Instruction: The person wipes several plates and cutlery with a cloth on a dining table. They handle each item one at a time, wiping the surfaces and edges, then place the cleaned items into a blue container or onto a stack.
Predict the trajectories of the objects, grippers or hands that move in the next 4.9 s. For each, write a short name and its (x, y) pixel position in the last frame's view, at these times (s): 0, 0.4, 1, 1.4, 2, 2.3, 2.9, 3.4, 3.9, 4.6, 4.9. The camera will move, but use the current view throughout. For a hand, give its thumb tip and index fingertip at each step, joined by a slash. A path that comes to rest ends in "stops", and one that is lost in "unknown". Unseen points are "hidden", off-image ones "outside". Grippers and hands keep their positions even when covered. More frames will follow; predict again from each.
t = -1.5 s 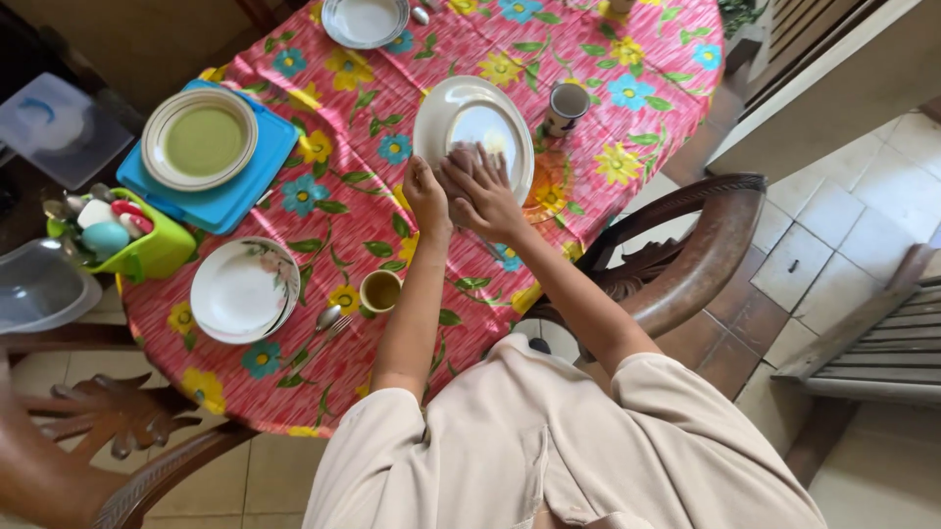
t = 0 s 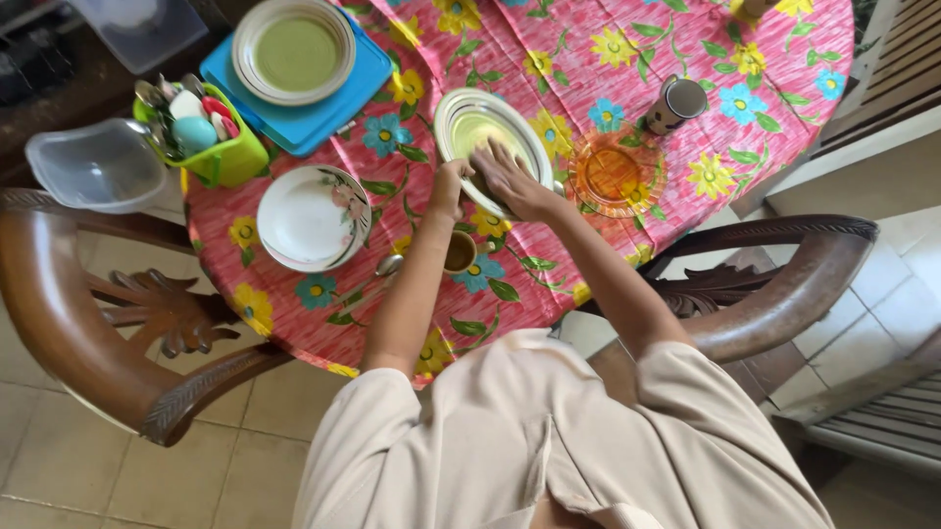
green plate with striped white rim: (493, 151) (489, 148) (480, 133) (478, 136) (478, 140) (471, 130) (470, 119) stops
small brownish cloth: (493, 153) (500, 146) (536, 118) (534, 120) (534, 119) (534, 117) (533, 137) (510, 209) (474, 259) (349, 234) (297, 226)
left hand: (473, 170)/(468, 160) (456, 169)/(453, 158) (445, 123)/(425, 121) (437, 139)/(423, 131) (436, 151)/(418, 140) (422, 146)/(406, 125) (412, 146)/(418, 132) (404, 210)/(413, 204) (357, 257)/(366, 242) (221, 178)/(232, 154) (155, 152)/(166, 128)
right hand: (483, 179)/(467, 148) (496, 158)/(493, 120) (521, 125)/(535, 99) (522, 125)/(533, 99) (522, 123)/(526, 100) (526, 119)/(526, 97) (520, 140)/(514, 123) (507, 192)/(485, 180) (468, 237)/(454, 218) (344, 200)/(341, 183) (293, 192)/(288, 173)

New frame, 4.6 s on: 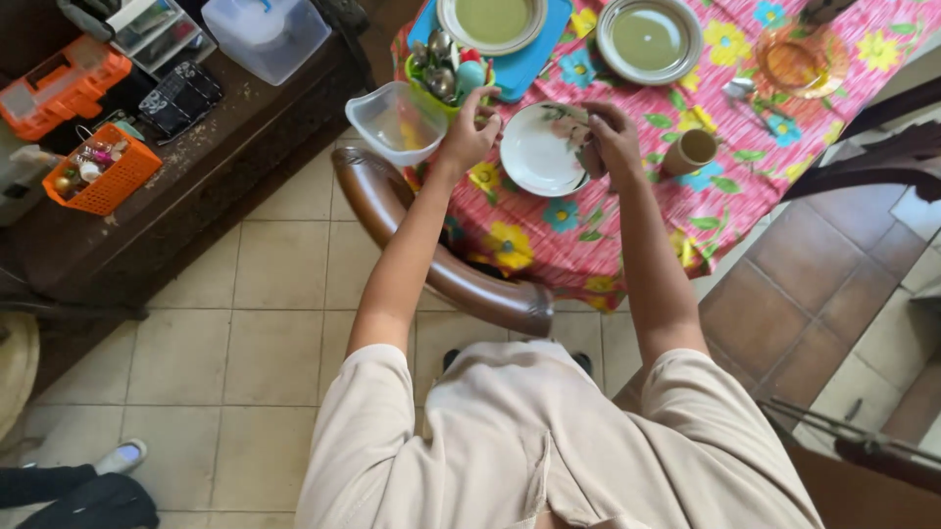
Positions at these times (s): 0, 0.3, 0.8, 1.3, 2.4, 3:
small brownish cloth: (594, 151) (564, 146) (547, 117) (531, 83) (541, 91) (556, 38)
green plate with striped cream rim: (493, 13) (493, 13) (493, 13) (493, 13) (507, 50) outside
left hand: (496, 116)/(501, 92) (453, 97)/(461, 74) (427, 44)/(434, 31) (431, 22)/(442, 11) (484, 35)/(492, 27) outside
right hand: (590, 119)/(584, 105) (561, 114)/(555, 98) (550, 86)/(547, 72) (529, 61)/(534, 36) (523, 75)/(554, 78) (543, 18)/(560, 24)

